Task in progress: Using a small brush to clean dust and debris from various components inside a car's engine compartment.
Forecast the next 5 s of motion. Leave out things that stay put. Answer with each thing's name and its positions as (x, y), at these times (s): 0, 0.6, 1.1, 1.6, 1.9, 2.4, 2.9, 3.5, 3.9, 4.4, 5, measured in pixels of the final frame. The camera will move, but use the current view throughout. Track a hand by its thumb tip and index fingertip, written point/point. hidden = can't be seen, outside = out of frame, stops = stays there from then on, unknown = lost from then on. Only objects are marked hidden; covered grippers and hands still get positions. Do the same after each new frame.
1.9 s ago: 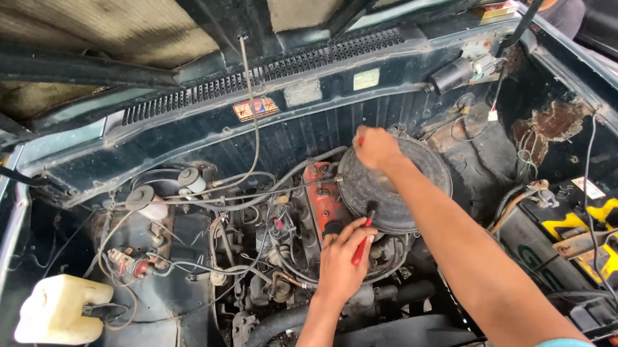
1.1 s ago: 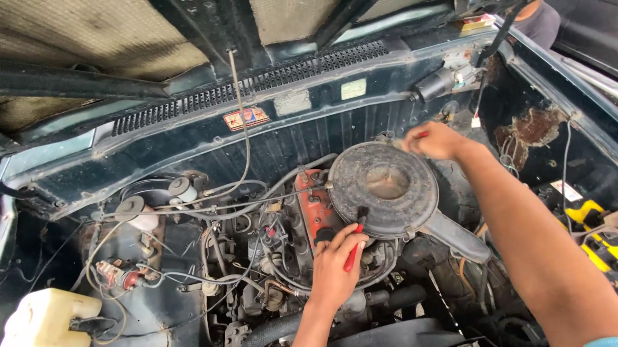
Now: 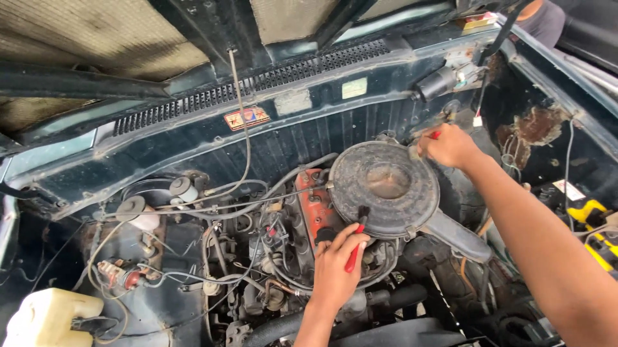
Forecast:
red brush with black bristles: (357, 238) (358, 239) (358, 238) (358, 239) (358, 240) (355, 241) (353, 239) (330, 243) (330, 255) (299, 253) (303, 259)
red brush with pale bristles: (427, 141) (448, 166) (444, 220) (456, 209) (453, 213) (435, 216) (386, 228) (372, 222) (360, 251) (358, 258) (348, 272)
left hand: (361, 246)/(368, 239) (362, 249)/(370, 238) (362, 247)/(369, 238) (361, 249)/(369, 238) (361, 250)/(369, 239) (360, 247)/(366, 242) (358, 246)/(363, 241) (338, 242)/(343, 236) (338, 250)/(343, 246) (313, 253)/(317, 262) (315, 254)/(313, 255)
right hand: (426, 140)/(421, 156) (446, 163)/(455, 184) (454, 213)/(443, 223) (464, 207)/(451, 216) (451, 216)/(439, 221) (436, 222)/(425, 213) (382, 236)/(375, 231) (364, 225)/(364, 224) (347, 247)/(354, 255) (344, 253)/(361, 265) (333, 262)/(334, 261)

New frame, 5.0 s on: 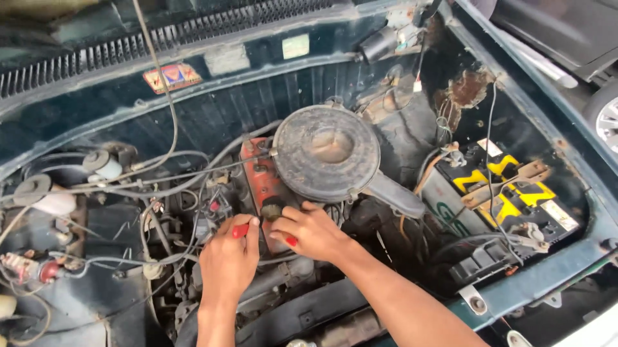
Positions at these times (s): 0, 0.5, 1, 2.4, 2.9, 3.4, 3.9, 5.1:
red brush with black bristles: (240, 230) (219, 246) (235, 246) (222, 244) (232, 243) (238, 242) (236, 242) (217, 238)
red brush with pale bristles: (289, 239) (283, 214) (281, 231) (276, 237) (276, 234) (276, 237) (279, 227) (277, 226)
left hand: (253, 224)/(252, 225) (234, 234)/(234, 238) (245, 237)/(250, 237) (234, 233)/(242, 231) (243, 237)/(246, 238) (250, 238)/(252, 241) (246, 236)/(250, 235) (224, 231)/(228, 215)
right hand: (273, 231)/(275, 230) (281, 219)/(293, 225) (276, 232)/(279, 230) (265, 237)/(277, 245) (266, 235)/(270, 240) (265, 236)/(274, 244) (269, 234)/(288, 244) (270, 231)/(268, 229)

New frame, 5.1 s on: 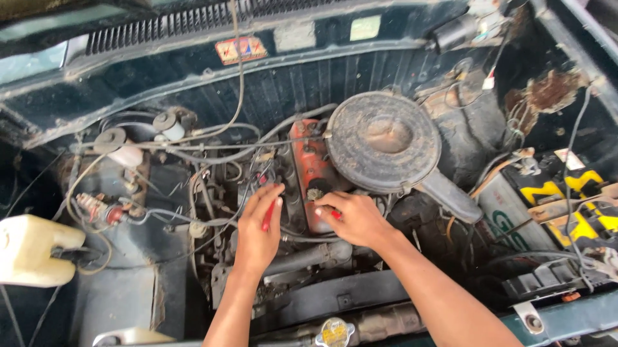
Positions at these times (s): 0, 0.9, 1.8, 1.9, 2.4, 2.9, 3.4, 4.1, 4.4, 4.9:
red brush with black bristles: (271, 207) (256, 204) (261, 210) (260, 210) (256, 208) (233, 197) (234, 200) (233, 199) (224, 202) (230, 202)
red brush with pale bristles: (326, 205) (322, 202) (320, 205) (320, 205) (321, 205) (326, 204) (280, 182) (281, 199) (281, 200) (283, 192)
left hand: (278, 201)/(284, 187) (262, 201)/(266, 188) (271, 204)/(277, 193) (274, 201)/(280, 190) (276, 206)/(283, 197) (235, 190)/(241, 180) (238, 191)/(240, 184) (237, 194)/(240, 186) (228, 193)/(233, 185) (233, 195)/(238, 186)
right hand: (320, 209)/(317, 207) (316, 209)/(308, 204) (313, 210)/(308, 205) (314, 208)/(308, 203) (315, 209)/(308, 203) (319, 202)/(309, 202) (275, 189)/(270, 180) (278, 207)/(271, 199) (280, 207)/(272, 200) (278, 201)/(273, 191)

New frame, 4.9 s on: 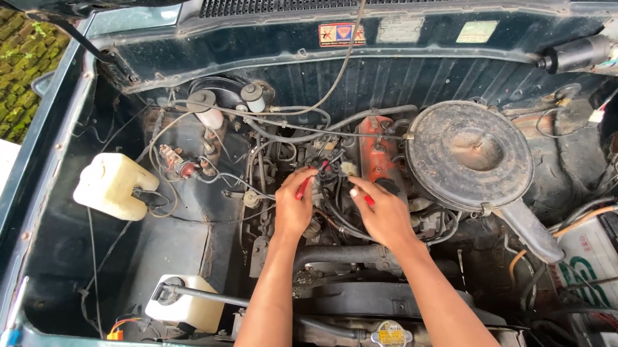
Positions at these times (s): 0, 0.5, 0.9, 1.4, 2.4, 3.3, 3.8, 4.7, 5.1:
red brush with black bristles: (305, 184) (304, 186) (301, 187) (304, 188) (309, 189) (330, 201) (323, 191) stops
red brush with pale bristles: (359, 186) (360, 184) (339, 151) (337, 163) (361, 177) (372, 193) (354, 186) (381, 175) (382, 174)
left hand: (310, 178)/(316, 170) (313, 185)/(318, 178) (306, 184)/(313, 176) (307, 184)/(310, 179) (313, 183)/(316, 178) (343, 196)/(349, 192) (330, 186)/(336, 181) stops
right hand: (354, 193)/(349, 183) (358, 191)/(350, 176) (336, 157)/(331, 148) (333, 164)/(325, 175) (360, 176)/(350, 186) (372, 198)/(362, 189) (351, 189)/(347, 181) (379, 186)/(376, 173) (378, 183)/(374, 168)

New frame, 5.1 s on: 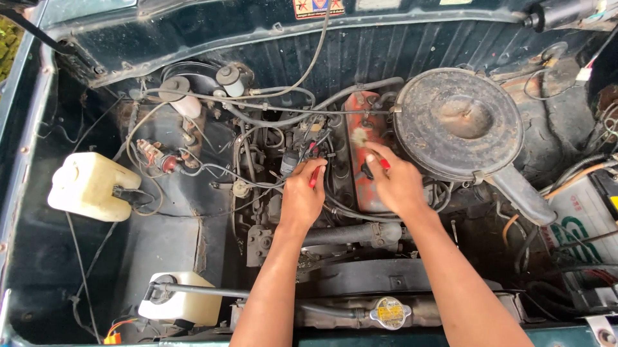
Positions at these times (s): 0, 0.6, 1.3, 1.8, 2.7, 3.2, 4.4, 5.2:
red brush with pale bristles: (373, 152) (357, 162) (350, 184) (352, 182) (349, 178) (354, 160) (341, 144) (338, 130)
right hand: (369, 162)/(364, 147) (349, 169)/(351, 158) (350, 183)/(346, 179) (352, 185)/(353, 187) (350, 178)/(353, 175) (353, 172)/(354, 165) (342, 151)/(351, 152) (339, 138)/(350, 141)

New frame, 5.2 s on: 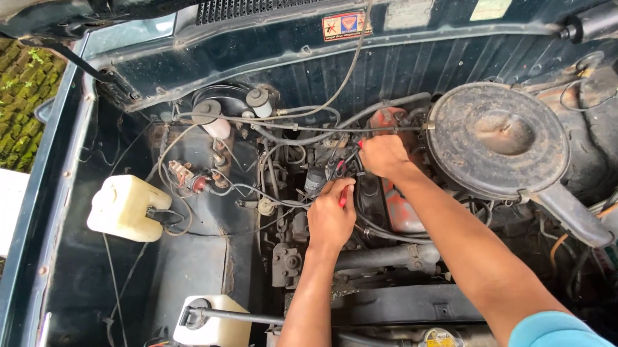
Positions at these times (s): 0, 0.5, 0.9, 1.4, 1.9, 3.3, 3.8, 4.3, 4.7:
red brush with black bristles: (344, 195) (345, 197) (345, 197) (344, 197) (344, 194) (344, 194) (342, 193) (373, 211) (374, 209)
red brush with pale bristles: (361, 146) (367, 162) (371, 165) (369, 150) (375, 161) (363, 194) (384, 182) (424, 208) (437, 202)
left hand: (349, 190)/(353, 185) (349, 191)/(353, 188) (350, 191)/(354, 187) (348, 191)/(352, 187) (348, 190)/(352, 186) (349, 190)/(353, 185) (347, 189)/(351, 183) (383, 206)/(391, 203) (386, 206)/(394, 203)
right hand: (363, 154)/(374, 157) (367, 167)/(370, 168) (367, 170)/(376, 173) (369, 155)/(378, 158) (374, 164)/(386, 167) (369, 203)/(373, 204) (382, 187)/(392, 188) (414, 207)/(410, 214) (426, 202)/(431, 208)

